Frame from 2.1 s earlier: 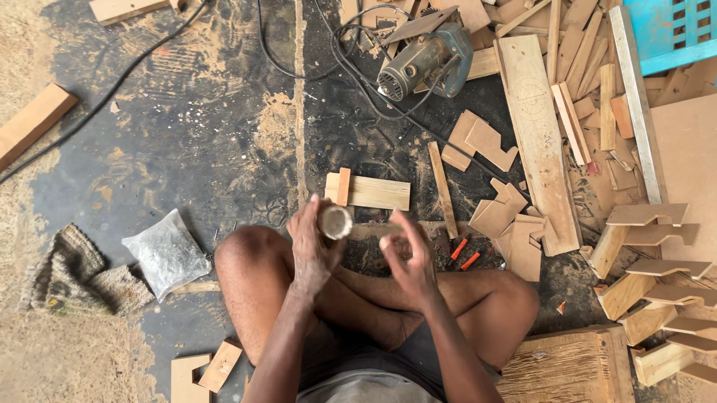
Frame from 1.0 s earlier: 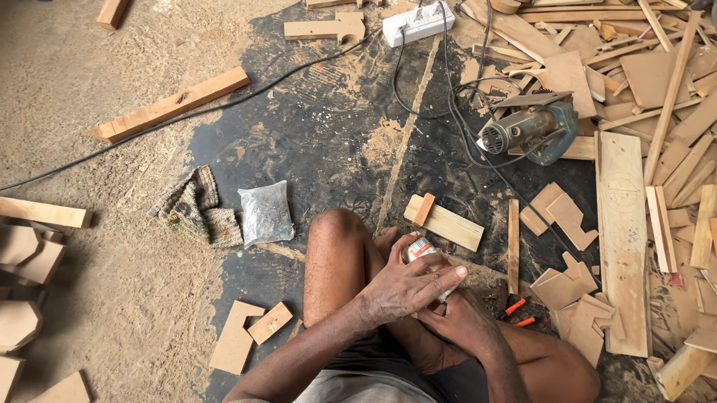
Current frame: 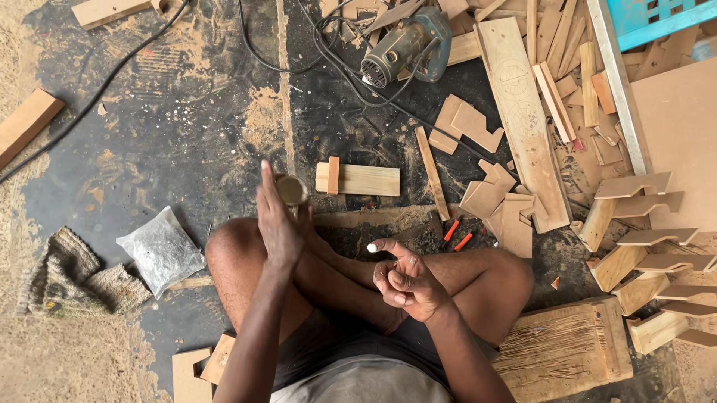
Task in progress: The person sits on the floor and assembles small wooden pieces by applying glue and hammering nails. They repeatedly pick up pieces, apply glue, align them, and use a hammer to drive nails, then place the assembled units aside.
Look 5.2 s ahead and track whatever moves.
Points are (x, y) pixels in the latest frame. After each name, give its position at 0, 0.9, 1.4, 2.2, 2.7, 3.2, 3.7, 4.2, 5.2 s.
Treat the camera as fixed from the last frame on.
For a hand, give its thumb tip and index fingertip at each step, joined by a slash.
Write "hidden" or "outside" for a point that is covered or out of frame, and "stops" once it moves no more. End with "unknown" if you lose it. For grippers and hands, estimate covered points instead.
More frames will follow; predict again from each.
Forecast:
small glue bottle with red label: (291, 194) (280, 176) stops
left hand: (306, 195)/(266, 161) (353, 181)/(353, 138) (355, 183)/(354, 170) (348, 189)/(351, 175) (351, 188)/(352, 174) (353, 183)/(355, 173) (353, 185)/(353, 176) (352, 186)/(353, 178) (372, 195)/(376, 162)
right hand: (395, 277)/(376, 249) (428, 253)/(413, 233) (391, 216)/(408, 184) (386, 189)/(397, 153) (382, 192)/(400, 153) (393, 190)/(409, 151) (397, 191)/(408, 152) (403, 193)/(425, 156) (429, 167)/(461, 136)

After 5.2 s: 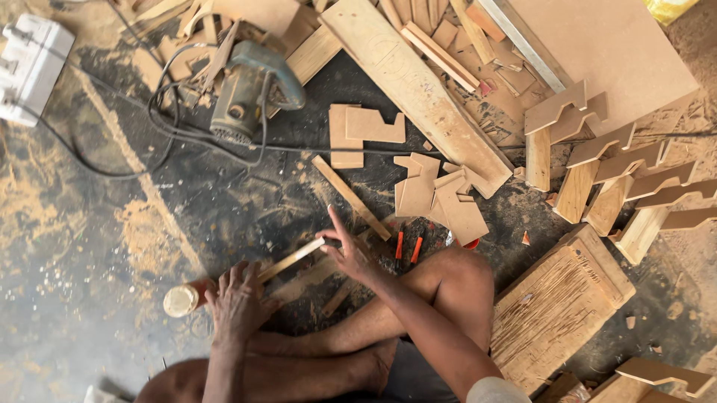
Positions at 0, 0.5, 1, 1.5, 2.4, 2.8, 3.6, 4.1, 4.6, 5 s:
short pale wooden board with small orange block: (285, 262) (332, 225) (341, 209) (328, 213) (274, 254) (273, 254) (249, 271) (246, 273) (240, 276) (238, 278)
plain notched MDF piece: (374, 125) (374, 125) (378, 127) (374, 130) (226, 219) (217, 217) (288, 220) stops
notched MDF piece with printed edge: hidden hidden hidden hidden hidden (235, 212) (224, 222) stops
left hand: (273, 298)/(259, 258) (372, 139)/(373, 109) (384, 122)/(396, 91) (374, 133)/(383, 97) (255, 244)/(212, 201) (245, 243)/(227, 202) (312, 246)/(299, 219) (310, 248)/(298, 220) (304, 252)/(296, 221) (303, 254)/(296, 224)
right hand: (316, 240)/(329, 193) (344, 215)/(350, 174) (342, 211)/(352, 167) (339, 214)/(342, 172) (317, 231)/(320, 195) (316, 231)/(318, 196) (318, 235)/(325, 200) (317, 232)/(338, 200) (316, 233)/(334, 202) (316, 234)/(334, 205)

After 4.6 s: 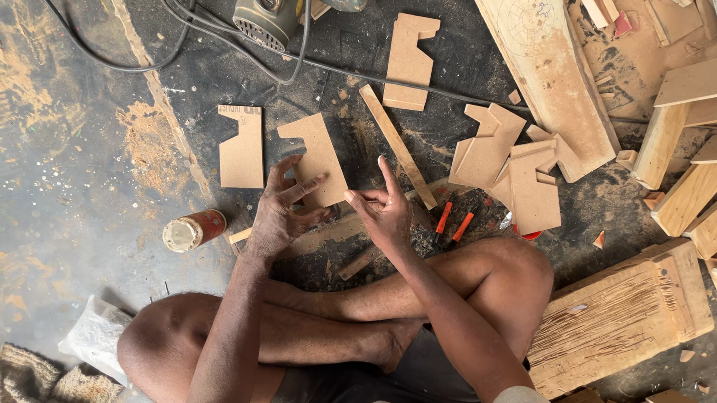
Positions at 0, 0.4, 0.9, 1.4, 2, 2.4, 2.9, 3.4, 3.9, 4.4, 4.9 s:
short pale wooden board with small orange block: (248, 233) (246, 234) (245, 234) (239, 240) (278, 233) (274, 243) (260, 258) (254, 270) (275, 249) (265, 229) (271, 222)
plain notched MDF piece: (318, 160) (316, 161) (315, 161) (309, 168) (300, 183) (291, 195) (275, 217) (273, 223) (304, 193) (310, 164) (316, 155)
small thin nail: hidden hidden hidden hidden hidden hidden hidden hidden hidden (329, 211) (335, 197)
left hand: (331, 218)/(328, 176) (330, 220)/(327, 180) (327, 221)/(325, 181) (322, 234)/(305, 177) (109, 382)/(66, 384) outside outside (132, 384)/(127, 382) (241, 299)/(235, 294) (321, 215)/(324, 206) (325, 201)/(318, 190)
right hand: (351, 196)/(381, 158) (351, 197)/(380, 162) (349, 198)/(376, 164) (346, 201)/(374, 167) (332, 219)/(362, 181) (324, 236)/(354, 198) (299, 260)/(332, 218) (295, 260)/(336, 208) (333, 223)/(365, 179) (347, 201)/(371, 165) (352, 196)/(373, 163)

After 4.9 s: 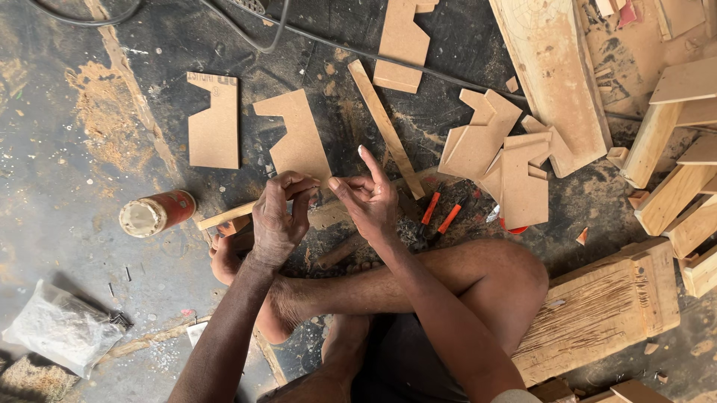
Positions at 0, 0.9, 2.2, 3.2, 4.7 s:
short pale wooden board with small orange block: (244, 209) (249, 207) (254, 206) (240, 219) (234, 223)
plain notched MDF piece: (297, 137) (301, 134) (301, 134) (289, 149) (281, 153)
hammer with worn wooden handle: (348, 246) (348, 246) (348, 246) (424, 204) (369, 207)
left hand: (306, 188)/(298, 176) (310, 185)/(301, 174) (318, 189)/(324, 185) (307, 202)/(313, 198) (303, 205)/(294, 192)
right hand: (336, 184)/(360, 149) (340, 182)/(362, 148) (338, 184)/(360, 150) (397, 229)/(470, 194) (368, 256)/(380, 215)

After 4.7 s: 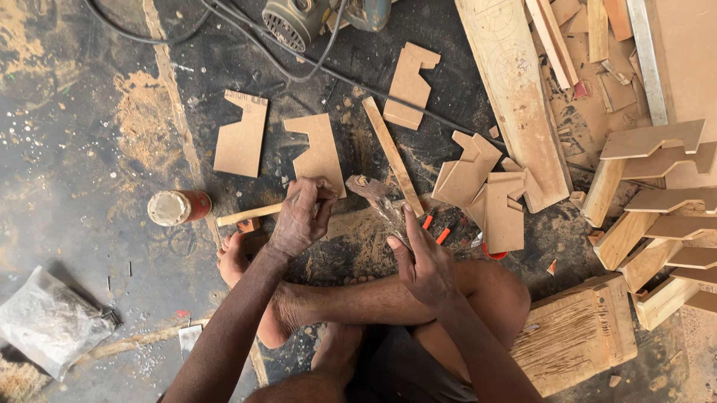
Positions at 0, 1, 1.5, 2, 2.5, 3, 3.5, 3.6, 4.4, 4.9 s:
short pale wooden board with small orange block: (269, 209) (269, 211) (269, 210) (274, 212) (248, 214) (249, 213) (250, 214) (250, 215) (249, 216) (244, 217)
hammer with worn wooden handle: (383, 208) (370, 209) (382, 209) (374, 160) (367, 158) (358, 169) (357, 170) (357, 170) (376, 165) (373, 187)
left hand: (328, 201)/(325, 188) (330, 200)/(325, 183) (331, 200)/(325, 182) (333, 201)/(331, 179) (331, 210)/(337, 175) (332, 209)/(336, 177) (332, 210)/(335, 179) stops
right hand: (390, 238)/(404, 203) (388, 238)/(393, 203) (392, 231)/(398, 199) (356, 193)/(363, 177) (351, 191)/(358, 175) (347, 197)/(365, 162) (347, 195)/(367, 159) (348, 196)/(366, 161) (356, 198)/(366, 177) (383, 215)/(396, 182)

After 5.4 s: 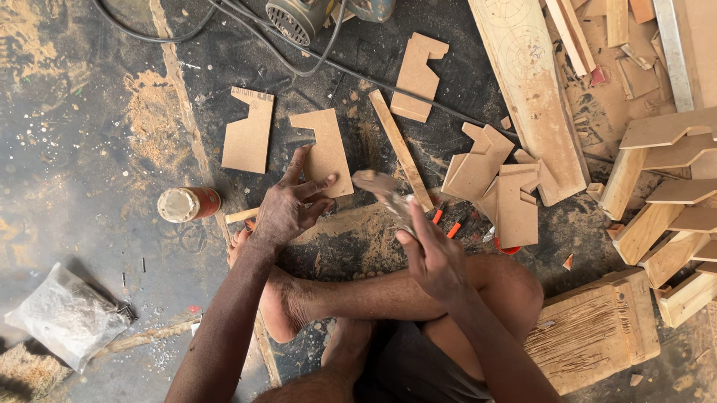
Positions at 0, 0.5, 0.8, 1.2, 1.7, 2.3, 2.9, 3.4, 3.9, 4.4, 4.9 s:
hammer with worn wooden handle: (394, 204) (406, 208) (417, 210) (414, 211) (369, 210) (401, 208) (375, 209) (391, 216) (374, 212) (390, 174) (376, 160)
left hand: (333, 207)/(335, 178) (333, 207)/(336, 178) (334, 208)/(336, 179) (334, 209)/(335, 181) (334, 208)/(337, 179) (333, 209)/(336, 181) (333, 207)/(336, 178) (333, 211)/(335, 182) (332, 210)/(336, 183) (334, 215)/(335, 175) (323, 212)/(310, 147)
right hand: (402, 231)/(411, 196) (398, 235)/(411, 200) (406, 235)/(419, 202) (406, 238)/(418, 208) (387, 244)/(390, 208) (400, 238)/(413, 205) (390, 239)/(396, 203) (391, 239)/(406, 210) (384, 244)/(389, 209) (378, 205)/(408, 168) (353, 194)/(385, 152)

